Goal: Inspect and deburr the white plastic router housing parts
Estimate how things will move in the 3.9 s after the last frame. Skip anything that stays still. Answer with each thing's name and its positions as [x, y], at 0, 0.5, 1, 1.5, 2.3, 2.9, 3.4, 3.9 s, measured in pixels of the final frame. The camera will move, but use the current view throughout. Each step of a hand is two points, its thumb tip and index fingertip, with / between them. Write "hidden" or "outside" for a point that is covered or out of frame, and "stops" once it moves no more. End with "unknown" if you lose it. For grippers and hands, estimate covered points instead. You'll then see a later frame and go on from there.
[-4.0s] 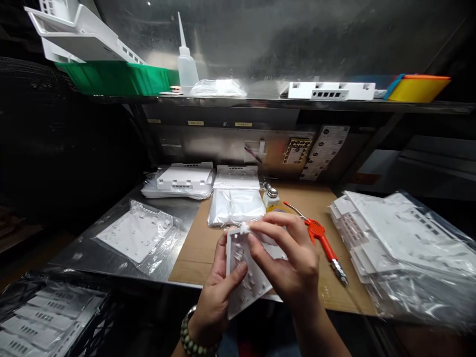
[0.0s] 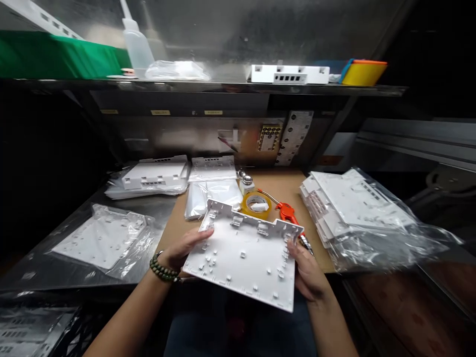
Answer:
white plastic router housing: [242, 254] [300, 231] [297, 231] [269, 261] [223, 282] [240, 254] [250, 237] [276, 233]
clear plastic bag: [212, 196] [212, 196] [219, 193] [219, 198] [238, 220] [240, 214] [239, 220] [237, 228]
left hand: [211, 226]/[217, 237] [215, 213]/[221, 210] [221, 205]/[221, 205] [242, 220]/[234, 215] [243, 231]/[232, 224] [231, 217]/[235, 217] [228, 209]/[227, 206] [230, 224]/[238, 206]
right hand: [288, 240]/[273, 238] [352, 241]/[336, 232] [349, 241]/[334, 233] [316, 243]/[299, 241] [256, 242]/[244, 242] unknown

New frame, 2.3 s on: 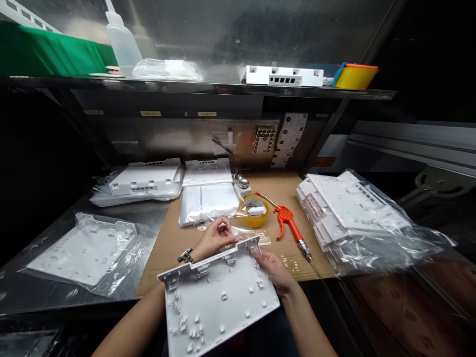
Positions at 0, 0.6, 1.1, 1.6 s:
white plastic router housing: [219, 296] [237, 263] [247, 244] [275, 240]
left hand: [240, 239]/[228, 230] [227, 223]/[231, 223] [224, 215]/[222, 211] [227, 231]/[234, 211]

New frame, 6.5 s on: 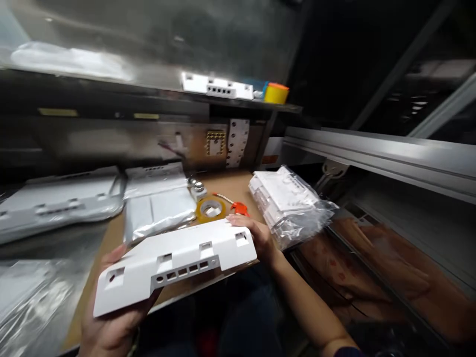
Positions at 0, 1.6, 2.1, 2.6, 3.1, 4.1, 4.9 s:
white plastic router housing: [177, 263] [166, 266] [173, 272] [188, 266] [181, 263] [109, 283] [124, 256]
small white wiping pad: [213, 211] [213, 211] [213, 211] [213, 211] [213, 211] [207, 183] [196, 186]
right hand: [239, 234]/[230, 226] [236, 253]/[230, 238] [237, 248]/[233, 231] [238, 245]/[235, 241] [238, 258]/[231, 253] [209, 185]/[208, 185] [193, 190]/[195, 186]

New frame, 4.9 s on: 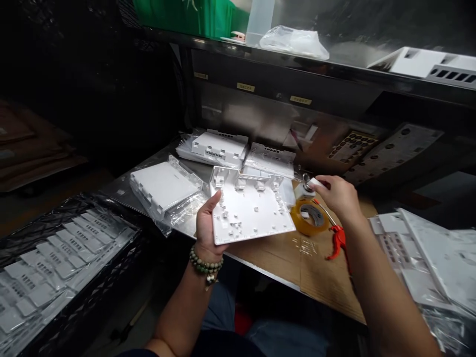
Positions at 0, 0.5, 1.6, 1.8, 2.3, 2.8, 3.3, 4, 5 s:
white plastic router housing: [251, 208] [258, 214] [248, 214] [242, 219] [241, 223] [244, 246] [270, 248] [296, 252] [259, 229]
small white wiping pad: [315, 183] [250, 252] [342, 245] [318, 248] [308, 254] [342, 218] [348, 224] [313, 222] [309, 216]
left hand: [220, 192]/[238, 185] [246, 197]/[259, 190] [207, 198]/[227, 186] [200, 202]/[215, 186] [204, 202]/[212, 192] [207, 217]/[212, 203] [242, 226]/[250, 203] [300, 241]/[292, 213] [208, 198]/[244, 196]
right hand: [310, 185]/[311, 182] [256, 259]/[253, 253] [341, 249]/[341, 243] [326, 256]/[324, 247] [323, 258]/[318, 249] [351, 226]/[346, 218] [348, 227]/[346, 221] [325, 231]/[330, 219] [342, 251]/[349, 250]

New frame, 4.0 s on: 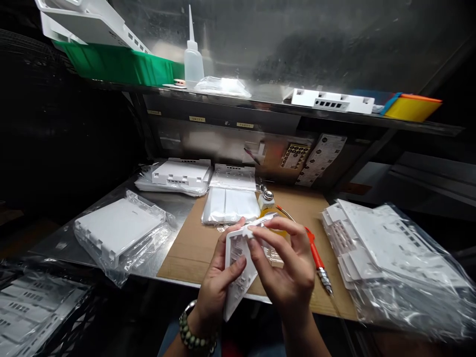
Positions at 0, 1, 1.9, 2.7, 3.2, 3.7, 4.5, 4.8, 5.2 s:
white plastic router housing: [241, 266] [217, 250] outside outside [151, 324] [199, 278] [302, 261] [304, 262] [285, 247]
orange air blow gun: [310, 241] [304, 240] hidden hidden [302, 277] [315, 235] stops
small white wiping pad: [248, 233] [274, 223] stops
left hand: [244, 253]/[236, 228] [160, 232]/[200, 221] outside outside unknown
right hand: [258, 239]/[255, 228] [307, 249]/[315, 246] unknown

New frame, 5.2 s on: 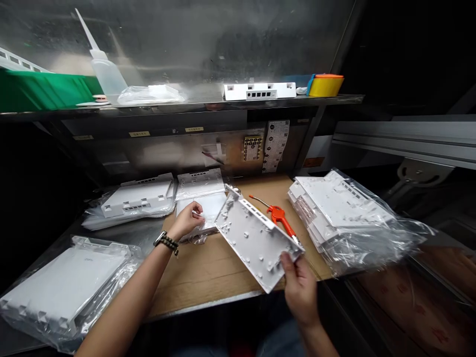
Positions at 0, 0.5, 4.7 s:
white plastic router housing: [257, 238] [234, 232] hidden
left hand: [207, 215]/[203, 212] [189, 201]/[196, 192] unknown
right hand: [281, 254]/[276, 248] [250, 254]/[246, 241] [393, 236]/[395, 211]

